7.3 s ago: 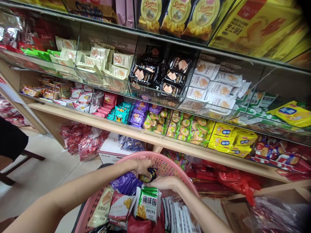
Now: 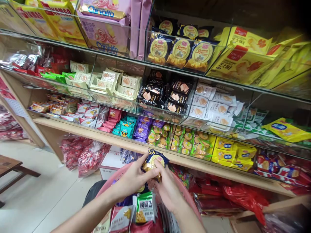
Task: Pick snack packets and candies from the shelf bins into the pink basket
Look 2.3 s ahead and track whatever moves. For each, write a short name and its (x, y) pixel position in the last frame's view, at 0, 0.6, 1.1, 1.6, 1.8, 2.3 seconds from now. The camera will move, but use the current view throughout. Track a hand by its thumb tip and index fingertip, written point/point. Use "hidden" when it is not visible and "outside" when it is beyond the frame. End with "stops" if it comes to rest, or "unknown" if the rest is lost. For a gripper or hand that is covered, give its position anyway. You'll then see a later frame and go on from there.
bunch of navy butter cookie packets: (155, 164) (148, 169) (153, 173) (152, 171) (154, 173) (156, 175)
left hand: (158, 168)/(152, 152) (147, 168)/(151, 166) (156, 182)/(154, 161) (153, 178)/(153, 154) (151, 183)/(155, 156) (151, 187)/(160, 161)
right hand: (156, 161)/(155, 154) (162, 164)/(152, 167) (160, 169)/(151, 172) (161, 172)/(153, 175) (163, 171)/(153, 174) (158, 165)/(152, 166)

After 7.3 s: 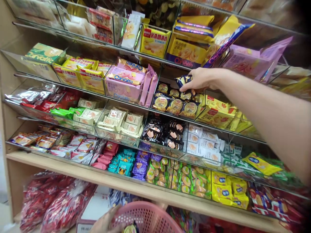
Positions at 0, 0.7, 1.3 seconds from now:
bunch of navy butter cookie packets: (184, 82) (142, 195) (140, 217)
right hand: (179, 91)/(189, 86) (140, 208)/(141, 191) outside/(138, 199)

